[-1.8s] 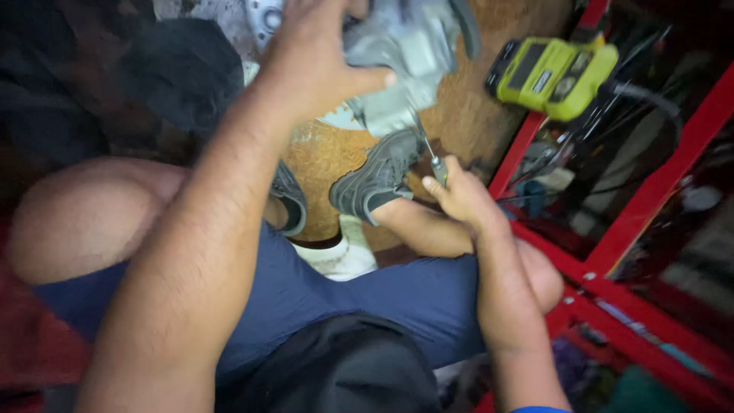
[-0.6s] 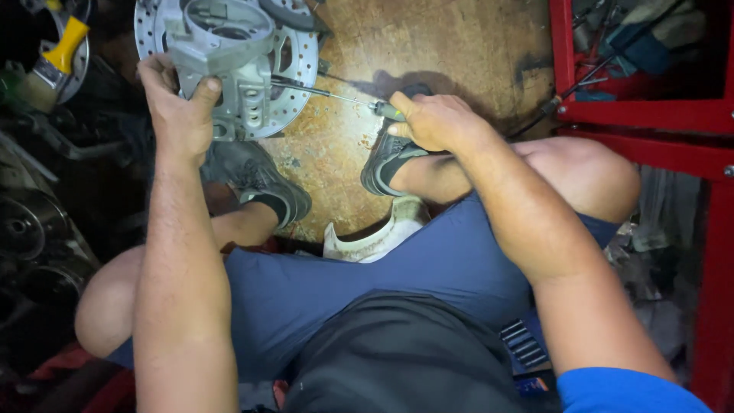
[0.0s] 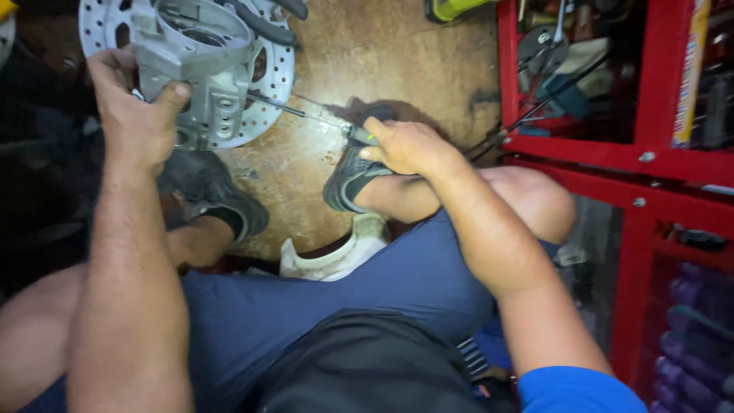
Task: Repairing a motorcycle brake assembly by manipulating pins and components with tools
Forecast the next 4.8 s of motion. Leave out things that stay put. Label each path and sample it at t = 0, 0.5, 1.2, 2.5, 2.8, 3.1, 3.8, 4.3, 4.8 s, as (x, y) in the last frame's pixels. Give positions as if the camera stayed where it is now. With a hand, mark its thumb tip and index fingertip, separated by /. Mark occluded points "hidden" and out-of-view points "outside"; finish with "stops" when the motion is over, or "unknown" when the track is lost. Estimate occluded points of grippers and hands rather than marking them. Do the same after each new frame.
grey aluminium cylinder head: (195, 67) (200, 69) (201, 68) (201, 64) (202, 67) (201, 67) (216, 85) (214, 83) (221, 84)
grey rotary tool handpiece on flex shaft: (365, 137) (357, 135) (360, 134) (362, 133) (359, 134) (353, 122) (305, 73) (305, 73) (305, 87)
right hand: (363, 156)/(375, 136) (359, 154)/(373, 135) (363, 152)/(376, 133) (361, 151)/(377, 134) (360, 150)/(376, 134) (370, 136)/(372, 120) outside outside (344, 140)/(330, 108)

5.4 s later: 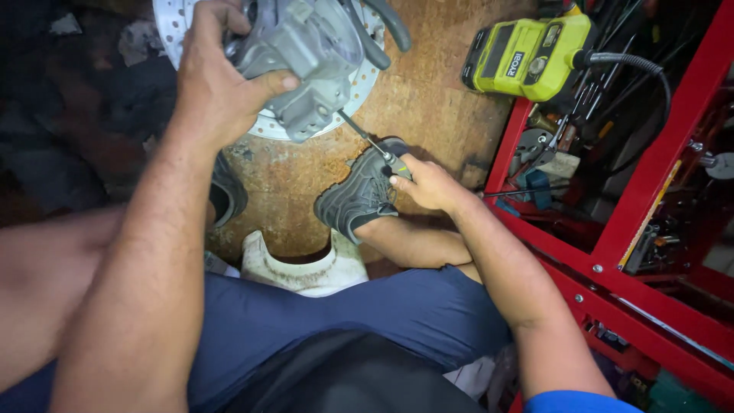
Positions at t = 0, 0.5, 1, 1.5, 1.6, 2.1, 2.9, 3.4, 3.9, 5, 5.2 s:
grey aluminium cylinder head: (298, 63) (310, 57) (320, 61) (284, 69) stops
grey rotary tool handpiece on flex shaft: (400, 169) (391, 180) (390, 183) (406, 154) (403, 149) (387, 124) (382, 119) (380, 126) (376, 131) (391, 125) (392, 125)
left hand: (292, 82)/(242, 29) (296, 81)/(241, 28) (298, 77)/(250, 26) (406, 164)/(385, 162) (400, 158)/(379, 159) (400, 153)/(391, 154) (400, 156)/(391, 155) (400, 159)/(388, 157) (399, 161)/(387, 160) (409, 163)/(394, 160) (408, 162)/(394, 160)
right hand: (394, 181)/(401, 171) (392, 186)/(401, 173) (388, 186)/(396, 170) (399, 181)/(405, 163) (400, 184)/(404, 165) (543, 60)/(550, 36) (540, 26)/outside (550, 44)/(552, 35) (561, 42)/(549, 30) (524, 87)/(553, 18) (524, 87)/(555, 19)

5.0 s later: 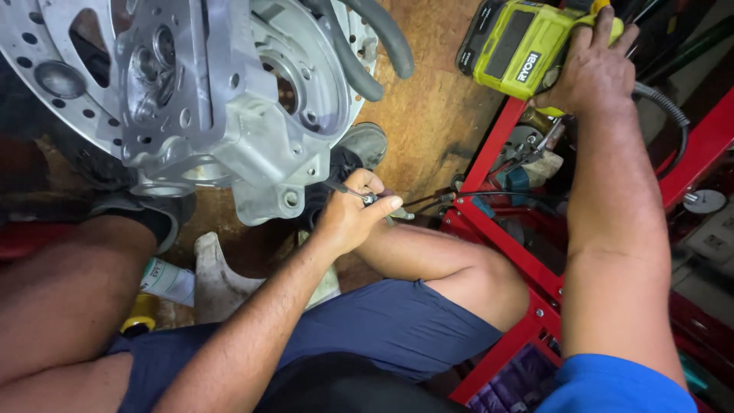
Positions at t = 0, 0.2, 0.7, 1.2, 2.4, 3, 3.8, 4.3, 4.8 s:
grey aluminium cylinder head: (233, 101) (233, 101) (233, 101) (233, 101) (268, 95) (253, 117) stops
grey rotary tool handpiece on flex shaft: (387, 206) (386, 205) (394, 211) (392, 208) (405, 221) (393, 226) (413, 199) (411, 203) (405, 207)
left hand: (396, 202)/(379, 193) (395, 199)/(379, 191) (396, 200)/(380, 193) (387, 241)/(354, 210) (220, 176)/(181, 103) (392, 225)/(374, 207) (411, 199)/(408, 190) (406, 203)/(403, 189) (400, 206)/(399, 198)
right hand: (534, 107)/(585, 24) (534, 106)/(588, 25) (472, 115)/(503, 82) (386, 226)/(385, 188) (398, 239)/(401, 218) (388, 245)/(395, 216) (552, 66)/(617, 14) (548, 94)/(621, 4) (573, 37)/(619, 13)

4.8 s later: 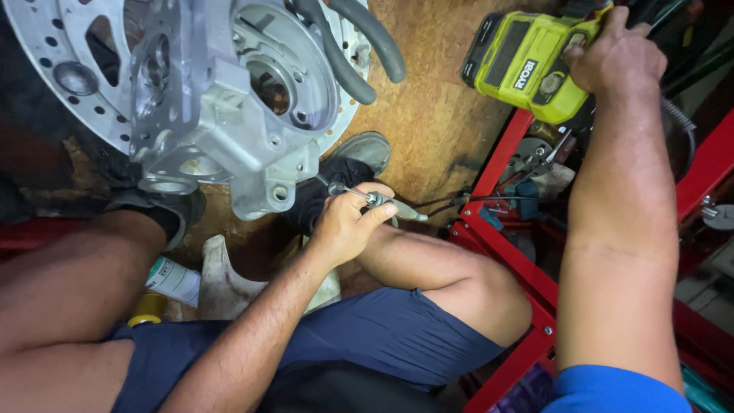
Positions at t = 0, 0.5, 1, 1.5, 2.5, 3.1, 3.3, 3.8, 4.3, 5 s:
grey rotary tool handpiece on flex shaft: (397, 208) (393, 210) (381, 199) (380, 196) (373, 227) (352, 232) (358, 246) (375, 257) (370, 206) (381, 206)
left hand: (391, 206)/(392, 200) (385, 207)/(386, 202) (353, 191)/(349, 175) (322, 156)/(328, 143) (317, 165)/(308, 152) (302, 181)/(304, 169) (313, 197)/(322, 191) (346, 197)/(358, 184) (342, 168)/(341, 158) (366, 182)/(377, 184)
right hand: (569, 45)/(615, 20) (564, 43)/(607, 17) (377, 210)/(371, 184) (375, 203)/(376, 183) (359, 236)/(364, 221) (306, 167)/(314, 169) (300, 167)/(308, 181) (314, 184)/(313, 192) (363, 219)/(364, 184) (525, 112)/(580, 32)

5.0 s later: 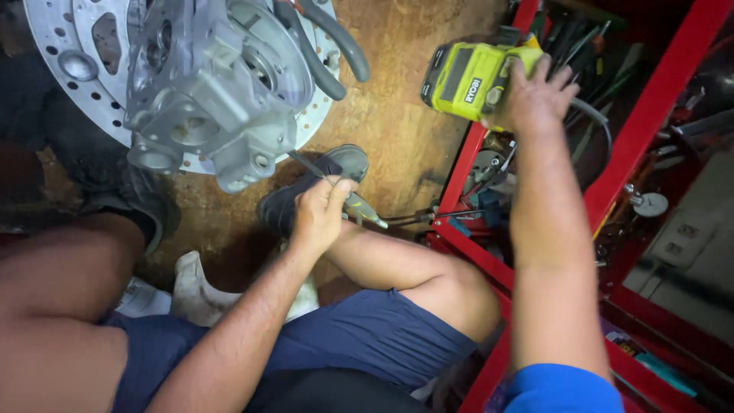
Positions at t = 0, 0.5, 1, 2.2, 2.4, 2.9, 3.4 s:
grey aluminium cylinder head: (218, 98) (218, 98) (218, 98) (218, 98) (218, 98) (229, 83) (211, 82)
grey rotary tool handpiece on flex shaft: (359, 208) (365, 212) (354, 200) (357, 192) (351, 189) (339, 191) (339, 183)
left hand: (345, 184)/(354, 188) (346, 186)/(356, 194) (355, 190)/(350, 182) (338, 205)/(332, 194) (309, 200)/(310, 201) (201, 158)/(116, 65) (185, 121)/(151, 60)
right hand: (480, 124)/(517, 59) (489, 134)/(508, 66) (337, 221)/(340, 208) (334, 220)/(328, 217) (315, 212)/(311, 206) (298, 179)/(309, 195) (294, 160)/(283, 137)

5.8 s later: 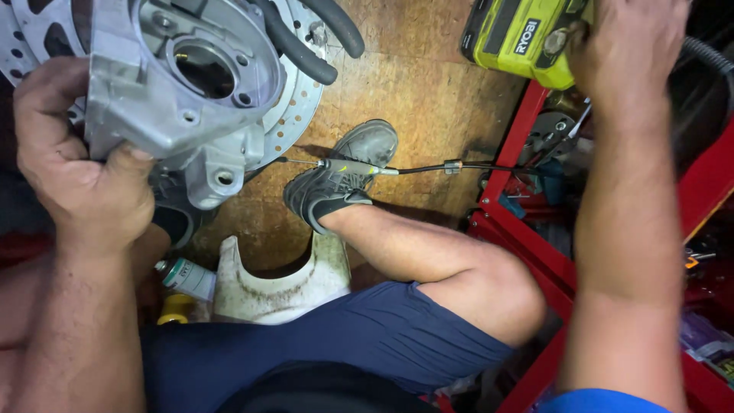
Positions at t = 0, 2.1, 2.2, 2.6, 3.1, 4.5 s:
grey aluminium cylinder head: (183, 92) (182, 101) (188, 101) (146, 94) (118, 82) (184, 63)
left hand: (147, 151)/(88, 71) (132, 163)/(76, 84) (137, 165)/(78, 82) (162, 152)/(108, 92) (194, 161)/(152, 113) (161, 131)/(100, 79)

